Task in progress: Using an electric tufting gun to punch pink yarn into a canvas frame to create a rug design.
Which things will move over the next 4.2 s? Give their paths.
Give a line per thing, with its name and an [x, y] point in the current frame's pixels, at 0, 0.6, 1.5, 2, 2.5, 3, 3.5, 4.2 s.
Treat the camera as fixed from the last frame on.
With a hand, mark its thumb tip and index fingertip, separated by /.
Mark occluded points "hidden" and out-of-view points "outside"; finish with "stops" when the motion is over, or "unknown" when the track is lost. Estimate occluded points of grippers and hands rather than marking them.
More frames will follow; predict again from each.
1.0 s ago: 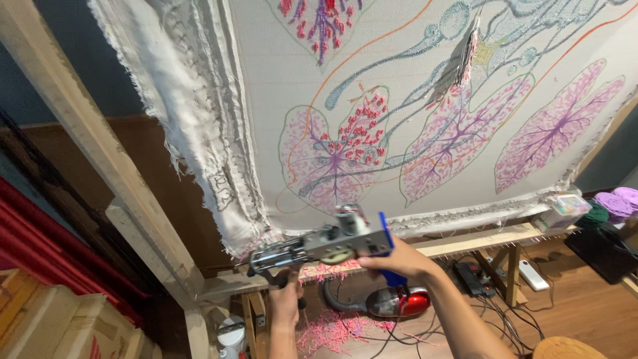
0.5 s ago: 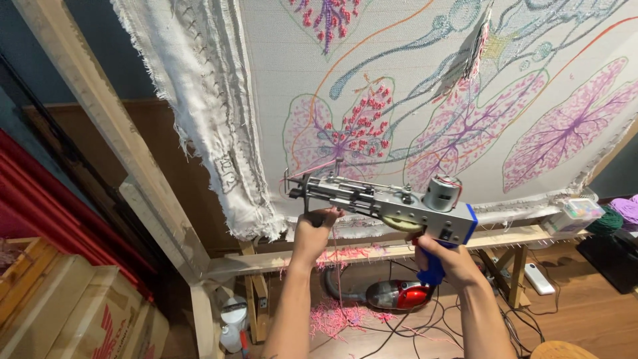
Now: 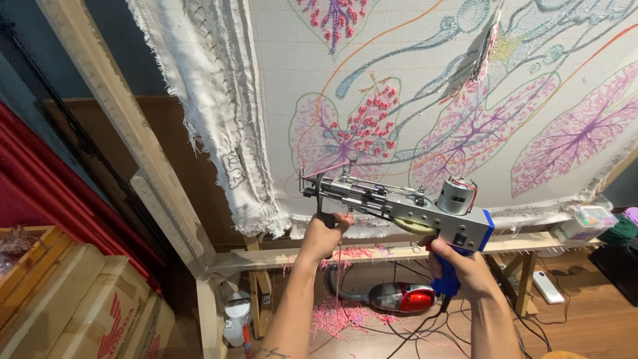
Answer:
silver and blue electric tufting gun: [414, 214] [413, 203] [422, 179] [424, 166] [424, 164] [422, 163] [407, 150] [392, 142]
left hand: [352, 223]/[352, 224] [351, 215]/[351, 215] [355, 185]/[355, 192] [352, 175]/[348, 190] [351, 173]/[348, 187] [351, 171]/[348, 185] [345, 163]/[339, 176] [349, 151]/[342, 164]
right hand: [436, 245]/[436, 252] [431, 234]/[432, 240] [435, 205]/[428, 210] [425, 203]/[429, 200] [425, 198]/[428, 198] [422, 196]/[424, 195] [406, 176]/[413, 194] [384, 167]/[387, 185]

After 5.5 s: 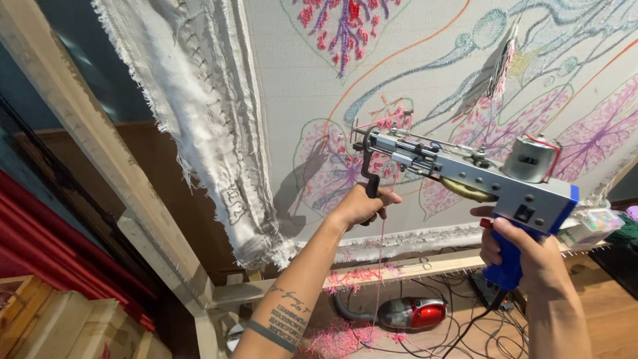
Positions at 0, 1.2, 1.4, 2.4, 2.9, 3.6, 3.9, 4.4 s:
silver and blue electric tufting gun: [477, 179] [440, 177] [444, 179] [446, 178] [442, 176] [411, 166] [420, 166] [464, 175]
left hand: [392, 202]/[397, 203] [381, 191]/[381, 192] [383, 192]/[383, 190] [384, 191]/[382, 190] [381, 190]/[379, 190] [371, 172]/[366, 170] [378, 173]/[372, 166] [393, 185]/[398, 186]
right hand: [496, 225]/[477, 212] [451, 214]/[440, 210] [458, 218]/[448, 213] [460, 215]/[447, 211] [450, 212]/[444, 209] [414, 195]/[419, 211] [424, 193]/[428, 204] [481, 216]/[472, 210]

